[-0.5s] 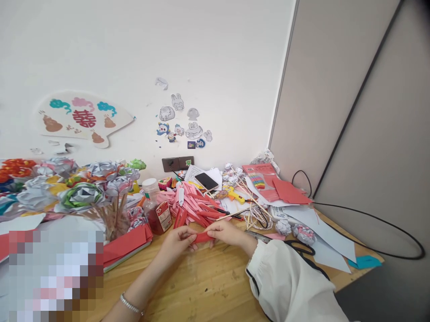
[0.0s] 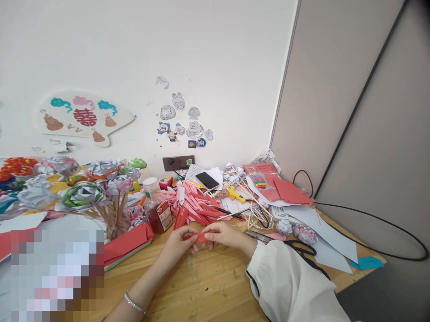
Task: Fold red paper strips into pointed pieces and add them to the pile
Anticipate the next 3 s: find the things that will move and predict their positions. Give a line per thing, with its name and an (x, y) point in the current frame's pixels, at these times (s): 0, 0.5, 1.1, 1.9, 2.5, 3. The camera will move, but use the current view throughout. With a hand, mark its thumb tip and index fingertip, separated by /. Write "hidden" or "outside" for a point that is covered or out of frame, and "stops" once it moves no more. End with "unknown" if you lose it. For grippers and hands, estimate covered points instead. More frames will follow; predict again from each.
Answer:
red folded paper strip: (202, 237) (202, 233) (202, 236) (197, 229) (195, 230) (194, 228)
left hand: (203, 235)/(200, 235) (200, 235)/(199, 232) (199, 234)/(199, 237) (191, 226)/(188, 226) (188, 222)/(185, 225) (183, 220)/(181, 223)
right hand: (206, 236)/(199, 237) (205, 233)/(201, 230) (206, 233)/(206, 233) (204, 233)/(209, 235) stops

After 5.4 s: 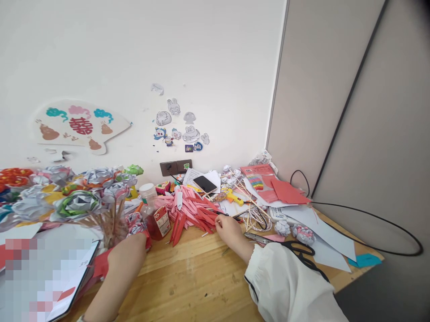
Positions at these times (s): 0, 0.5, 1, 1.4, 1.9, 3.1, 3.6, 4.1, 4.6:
red paper strip: hidden hidden hidden (127, 249) hidden (193, 253) stops
right hand: (218, 223)/(216, 223) (218, 224)/(216, 224) (218, 224)/(216, 225) (218, 224)/(216, 224) (218, 223)/(216, 224) (197, 237)/(200, 237) (200, 231)/(201, 233) stops

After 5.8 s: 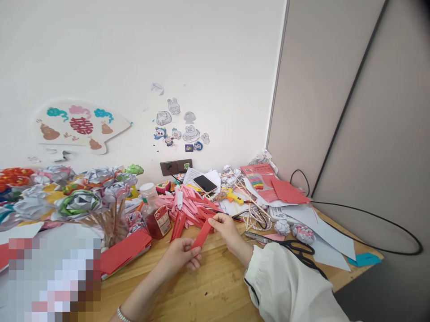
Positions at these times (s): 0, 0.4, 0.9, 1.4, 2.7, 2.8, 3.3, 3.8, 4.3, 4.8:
red paper strip: (200, 240) (200, 240) (200, 242) (196, 248) (193, 245) (193, 244) (191, 244) (191, 244) (193, 247) (193, 249)
left hand: (205, 248)/(199, 254) (205, 245)/(198, 255) (207, 247)/(201, 254) (207, 245)/(201, 255) (199, 234)/(197, 245) (198, 233)/(197, 245) (198, 236)/(200, 235) (197, 236)/(200, 237) (196, 237)/(198, 242) (197, 237)/(197, 244)
right hand: (210, 219)/(212, 225) (210, 219)/(212, 225) (208, 221)/(211, 227) (202, 228)/(206, 233) (201, 230)/(200, 236) (200, 232)/(199, 235) (200, 230)/(199, 234) (199, 232)/(199, 236) stops

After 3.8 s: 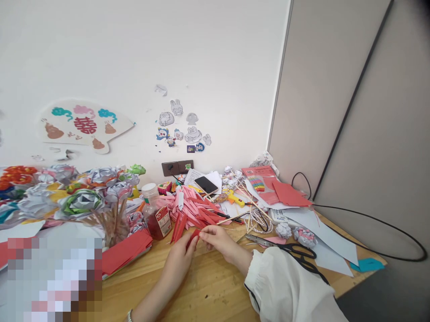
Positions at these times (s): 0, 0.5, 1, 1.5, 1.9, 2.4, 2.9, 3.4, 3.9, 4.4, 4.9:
red paper strip: (192, 245) (194, 249) (194, 250) (194, 251) (194, 251) (192, 253) (203, 261) (204, 263) stops
left hand: (198, 237)/(200, 239) (197, 239)/(199, 244) (198, 239)/(198, 246) (199, 240)/(198, 247) (198, 240)/(198, 246) (198, 236)/(198, 243) (198, 233)/(205, 243) (204, 241)/(205, 250) (205, 243)/(204, 253) (203, 242)/(200, 252) (204, 244)/(200, 253)
right hand: (200, 234)/(199, 237) (199, 238)/(201, 238) (199, 236)/(201, 240) (200, 236)/(203, 240) (201, 239)/(203, 248) (203, 242)/(204, 249) (208, 244)/(213, 246) (208, 243)/(214, 245) (207, 244)/(213, 246) (214, 204)/(212, 200) (217, 190)/(214, 185)

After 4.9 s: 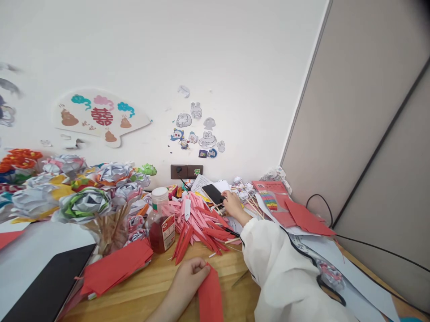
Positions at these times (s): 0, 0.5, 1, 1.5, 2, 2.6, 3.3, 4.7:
red paper strip: (210, 296) (210, 295) (209, 290) (203, 290) (203, 287) (204, 290) (207, 286) (211, 285)
left hand: (211, 266)/(206, 277) (213, 266)/(207, 277) (211, 258)/(206, 270) (210, 258)/(207, 269) (206, 256)/(205, 265) (206, 257)/(203, 268) stops
right hand: (226, 201)/(223, 194) (227, 203)/(222, 197) (218, 222)/(212, 220) (208, 257)/(211, 268) stops

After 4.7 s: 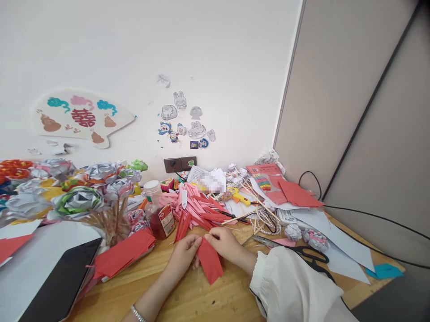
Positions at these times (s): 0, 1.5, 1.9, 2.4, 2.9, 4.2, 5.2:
red paper strip: (210, 260) (212, 258) (210, 240) (200, 238) (207, 254) (201, 254) (204, 259)
left hand: (205, 238)/(203, 249) (204, 239)/(199, 248) (203, 241)/(197, 245) (203, 237)/(201, 246) (206, 240)/(208, 241) (204, 237)/(206, 239) (208, 242)/(208, 246)
right hand: (207, 236)/(209, 245) (207, 238)/(207, 244) (212, 228)/(211, 229) (209, 228)/(208, 228) (208, 237)/(203, 234) (208, 230)/(202, 234) (205, 235)/(205, 239)

